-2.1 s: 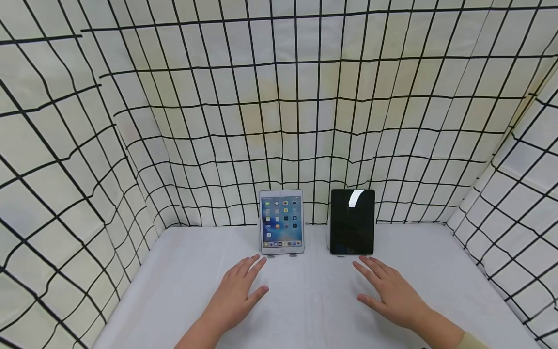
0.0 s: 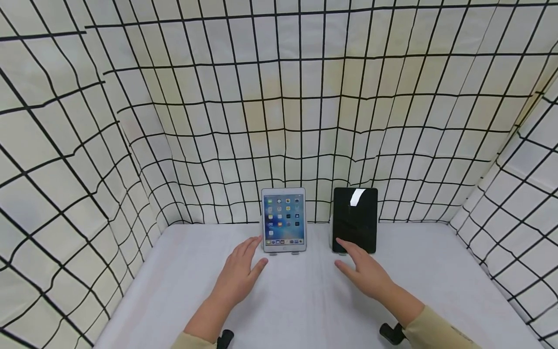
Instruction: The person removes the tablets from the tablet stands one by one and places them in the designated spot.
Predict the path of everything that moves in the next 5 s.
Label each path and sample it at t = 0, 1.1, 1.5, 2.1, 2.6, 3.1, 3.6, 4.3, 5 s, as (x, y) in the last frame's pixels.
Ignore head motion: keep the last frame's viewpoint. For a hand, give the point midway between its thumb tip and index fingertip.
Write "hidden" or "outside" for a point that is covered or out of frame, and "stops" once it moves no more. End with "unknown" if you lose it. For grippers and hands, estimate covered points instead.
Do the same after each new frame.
right hand: (323, 250) (310, 241) (309, 237) (305, 231) (303, 226) (299, 220) (293, 215) stops

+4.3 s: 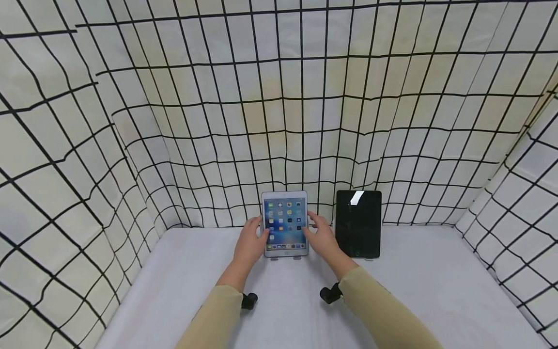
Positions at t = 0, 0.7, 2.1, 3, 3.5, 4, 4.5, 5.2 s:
white tablet: (285, 224) (285, 225) (284, 226) (287, 233) (285, 239) (285, 245) (286, 252) (282, 266)
left hand: (255, 221) (252, 224) (251, 222) (251, 227) (250, 233) (249, 239) (249, 245) (247, 260)
right hand: (294, 218) (296, 221) (297, 221) (300, 227) (299, 233) (300, 237) (300, 243) (295, 256)

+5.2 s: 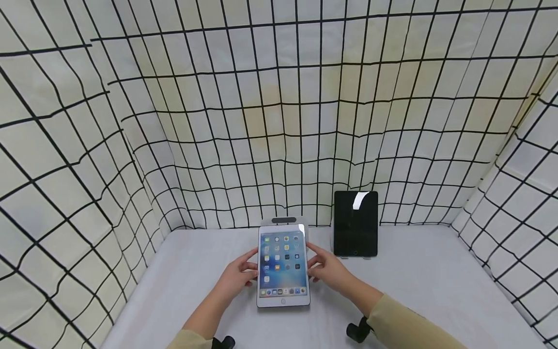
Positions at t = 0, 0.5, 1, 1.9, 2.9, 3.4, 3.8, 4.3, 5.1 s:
white tablet: (282, 264) (283, 276) (283, 287) (281, 296) stops
left hand: (248, 258) (249, 270) (249, 280) (246, 289) (247, 290) (247, 291) (247, 291) (247, 291) (256, 277)
right hand: (295, 255) (294, 266) (296, 277) (294, 288) (294, 287) (292, 288) (293, 289) (293, 289) (305, 283)

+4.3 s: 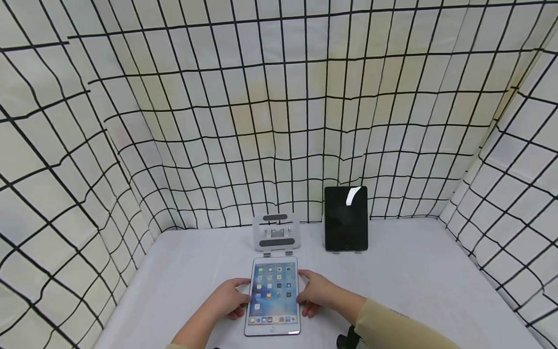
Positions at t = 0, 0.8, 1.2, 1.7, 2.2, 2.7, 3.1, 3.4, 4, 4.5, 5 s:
left hand: (239, 289) (248, 275) (262, 272) (274, 267) (283, 262) (289, 256) (296, 248) (301, 238) (307, 227) (309, 221) (312, 215)
right hand: (285, 286) (296, 279) (310, 271) (327, 262) (347, 256) (358, 248) (361, 240) (361, 233) (360, 219) (360, 212) (357, 208)

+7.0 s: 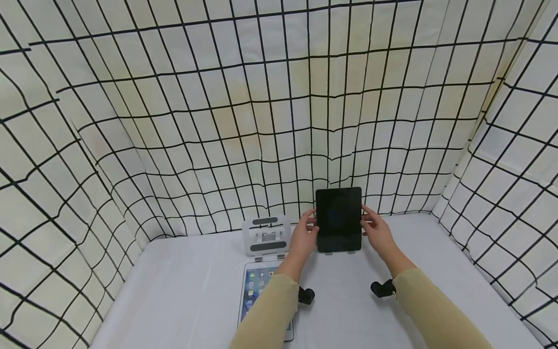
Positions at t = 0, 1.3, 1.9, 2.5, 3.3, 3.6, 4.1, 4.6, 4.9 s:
black tablet: (338, 220) (338, 220) (339, 226) (343, 238) (349, 264) (349, 275) (354, 287) (356, 290) (358, 292)
left hand: (307, 217) (304, 217) (304, 222) (307, 232) (312, 257) (311, 268) (313, 280) (315, 282) (316, 284)
right hand: (350, 212) (350, 212) (351, 217) (355, 227) (360, 251) (360, 261) (363, 272) (364, 275) (365, 276)

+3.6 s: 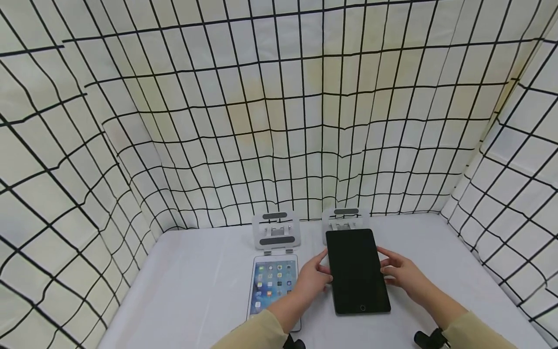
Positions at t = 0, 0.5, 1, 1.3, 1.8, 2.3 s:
black tablet: (357, 270) (361, 283) (363, 286) stops
left hand: (319, 262) (321, 275) (323, 277) stops
right hand: (368, 257) (371, 268) (371, 271) stops

